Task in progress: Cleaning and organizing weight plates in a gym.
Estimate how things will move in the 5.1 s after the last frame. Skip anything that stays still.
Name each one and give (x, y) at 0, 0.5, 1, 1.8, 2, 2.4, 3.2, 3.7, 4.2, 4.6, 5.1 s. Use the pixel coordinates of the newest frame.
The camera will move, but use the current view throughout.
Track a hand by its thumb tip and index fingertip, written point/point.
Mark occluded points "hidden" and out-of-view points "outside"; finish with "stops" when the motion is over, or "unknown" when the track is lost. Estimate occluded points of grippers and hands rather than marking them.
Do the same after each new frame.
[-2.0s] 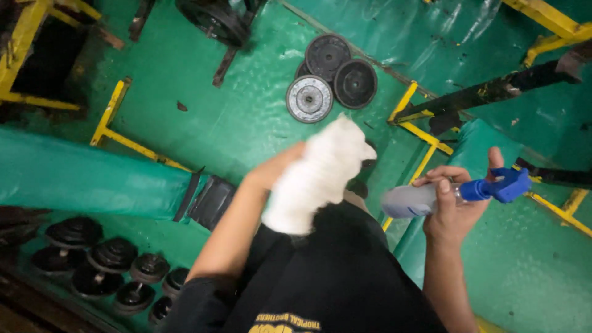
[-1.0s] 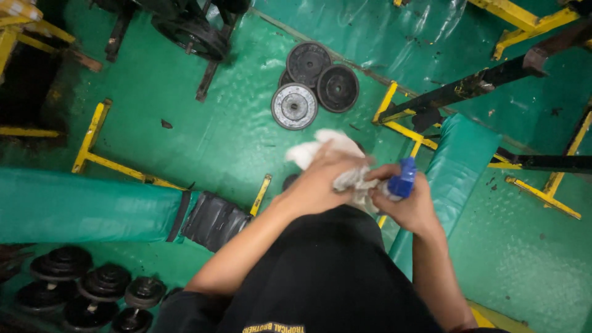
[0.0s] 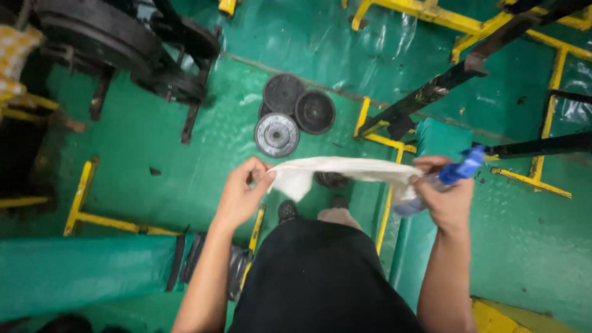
white cleaning cloth: (338, 172) (351, 213) (320, 188) (333, 192) (320, 185) (332, 196) (314, 196) (303, 182) (304, 175) (311, 183) (321, 186)
clear spray bottle with blue trigger: (438, 183) (379, 206) (362, 208) (365, 210) (365, 196) (370, 189) (373, 180) (366, 186) (376, 171) (368, 177) (365, 163)
left hand: (273, 174)/(263, 180) (350, 208)/(355, 193) (330, 202)/(333, 193) (336, 203)/(337, 192) (330, 202)/(337, 192) (329, 193)/(331, 179) (302, 191)/(312, 176) (277, 181)/(289, 164) (271, 176)/(276, 160) (282, 179)/(280, 151) (296, 182)/(311, 178)
right hand: (412, 181)/(420, 165) (362, 212)/(359, 198) (345, 215)/(347, 210) (345, 214)/(343, 199) (345, 203)/(342, 179) (347, 190)/(351, 180) (348, 193)/(349, 190) (340, 210)/(329, 186) (354, 179)/(359, 174) (340, 191)/(336, 159) (340, 167)/(336, 154)

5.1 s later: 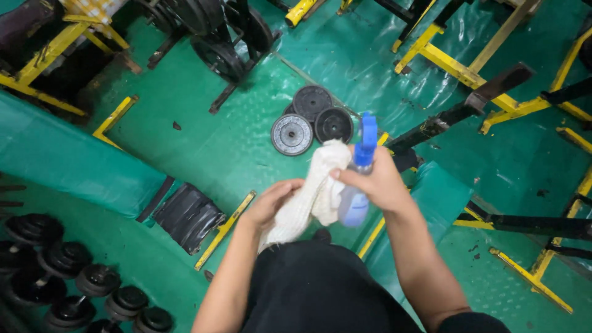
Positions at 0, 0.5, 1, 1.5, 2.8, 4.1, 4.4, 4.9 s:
white cleaning cloth: (313, 192) (306, 176) (295, 206) (296, 192) (257, 193) (254, 198) (261, 200) (290, 224)
clear spray bottle with blue trigger: (359, 178) (369, 169) (328, 213) (319, 203) (259, 210) (250, 217) (247, 216) (271, 234)
small black weight plate: (336, 182) (336, 182) (336, 182) (336, 182) (336, 182) (290, 167) (305, 193) (372, 233)
left hand: (289, 184)/(305, 182) (290, 191)/(298, 185) (292, 196)/(294, 169) (297, 207)/(300, 181) (272, 211)/(257, 195) (265, 216)/(251, 200) (264, 220)/(253, 203) (286, 246)/(281, 224)
right hand: (334, 177)/(333, 164) (345, 156)/(350, 141) (306, 215)/(309, 203) (311, 190)/(309, 189) (302, 206)/(321, 190) (292, 179)/(301, 184) (312, 202)/(318, 208) (368, 247)/(368, 247)

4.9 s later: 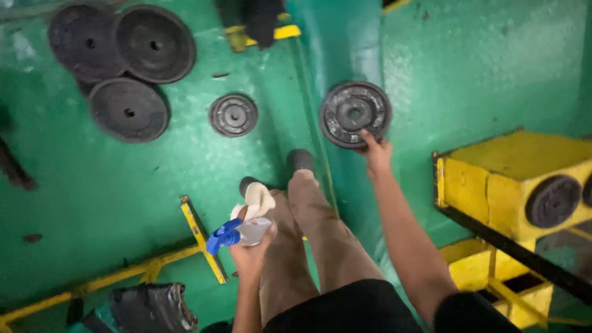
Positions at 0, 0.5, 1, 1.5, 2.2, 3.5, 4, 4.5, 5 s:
white cleaning cloth: (255, 201) (334, 173) (363, 182) (346, 186) (290, 208) (279, 205) (277, 197) (276, 199) (286, 193)
clear spray bottle with blue trigger: (243, 233) (331, 203) (397, 191) (388, 187) (350, 178) (376, 163) (396, 165) (439, 35) (423, 32)
small black weight plate: (355, 115) (370, 125) (389, 124) stops
left hand: (272, 229)/(245, 209) (349, 208)/(330, 179) (384, 216)/(375, 183) (369, 219)/(355, 185) (289, 197)/(282, 192) (276, 192)/(272, 190) (276, 200)/(271, 190) (269, 203)/(266, 189) (278, 197)/(279, 181)
right hand: (364, 132)/(364, 131) (374, 151)/(381, 158) (390, 179)/(404, 170) (402, 162)/(393, 156) (342, 146)/(341, 145) (369, 128)/(364, 129) (392, 128)/(388, 127) (425, 38)/(444, 29) unknown

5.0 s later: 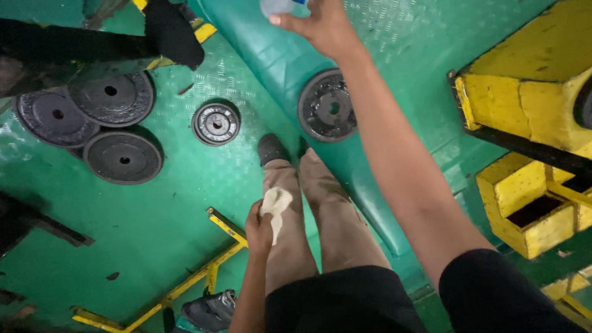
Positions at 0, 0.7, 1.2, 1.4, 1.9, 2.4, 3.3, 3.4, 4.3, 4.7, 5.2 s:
white cleaning cloth: (276, 208) (350, 102) (337, 147) (347, 113) (358, 116) (316, 116) (346, 78) (346, 78) (335, 117) (329, 149) (321, 123)
left hand: (269, 215)/(265, 199) (316, 123)/(300, 109) (308, 116)/(298, 114) (305, 122)/(297, 114) (305, 120)/(296, 114) (296, 111)/(290, 114) (371, 89)/(369, 56) (369, 87)/(371, 56) (351, 131)/(359, 103) (342, 179)/(336, 150) (293, 120)/(266, 111)

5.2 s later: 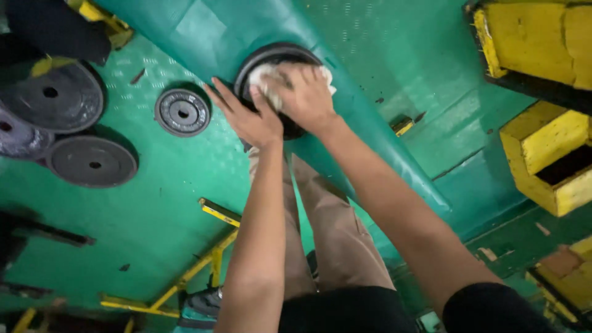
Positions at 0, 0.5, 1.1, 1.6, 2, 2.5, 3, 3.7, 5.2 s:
white cleaning cloth: (289, 83) (309, 117) (305, 98) (272, 62) (326, 82) (320, 109) (240, 95) (256, 61) (313, 23)
left hand: (250, 86)/(213, 79) (242, 70)/(203, 64) (243, 72)/(203, 65) (251, 98)/(217, 89) (239, 103)/(219, 87) (237, 104)/(218, 87) (236, 108)/(217, 95) (282, 63)/(264, 37) (326, 52)/(335, 20)
right hand: (274, 93)/(265, 74) (311, 116)/(306, 107) (305, 102)/(305, 94) (267, 68)/(266, 58) (318, 89)/(317, 82) (310, 115)/(306, 108) (257, 89)/(252, 80) (334, 58)/(341, 47) (332, 51)/(343, 39)

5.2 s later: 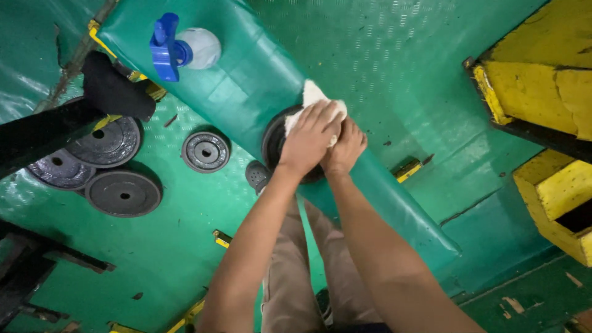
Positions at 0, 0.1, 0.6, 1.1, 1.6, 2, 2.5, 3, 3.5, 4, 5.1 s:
white cleaning cloth: (316, 111) (309, 115) (294, 180) (284, 122) (263, 118) (299, 164) (283, 113) (321, 175) (310, 112) (307, 161) (298, 203)
left hand: (326, 131)/(333, 109) (318, 140)/(324, 119) (298, 190)/(295, 174) (252, 127)/(225, 115) (245, 126)/(216, 117) (240, 125)/(212, 115) (248, 131)/(221, 119) (254, 139)/(225, 127) (255, 150)/(253, 162) (260, 149)/(257, 159) (298, 195)/(285, 170)
right hand: (333, 125)/(343, 115) (333, 125)/(343, 115) (334, 119)/(341, 110) (283, 134)/(287, 112) (263, 132)/(252, 117) (300, 174)/(294, 159) (290, 130)/(285, 111) (325, 186)/(332, 169) (302, 130)/(310, 108) (316, 176)/(312, 160) (322, 118)/(329, 106)

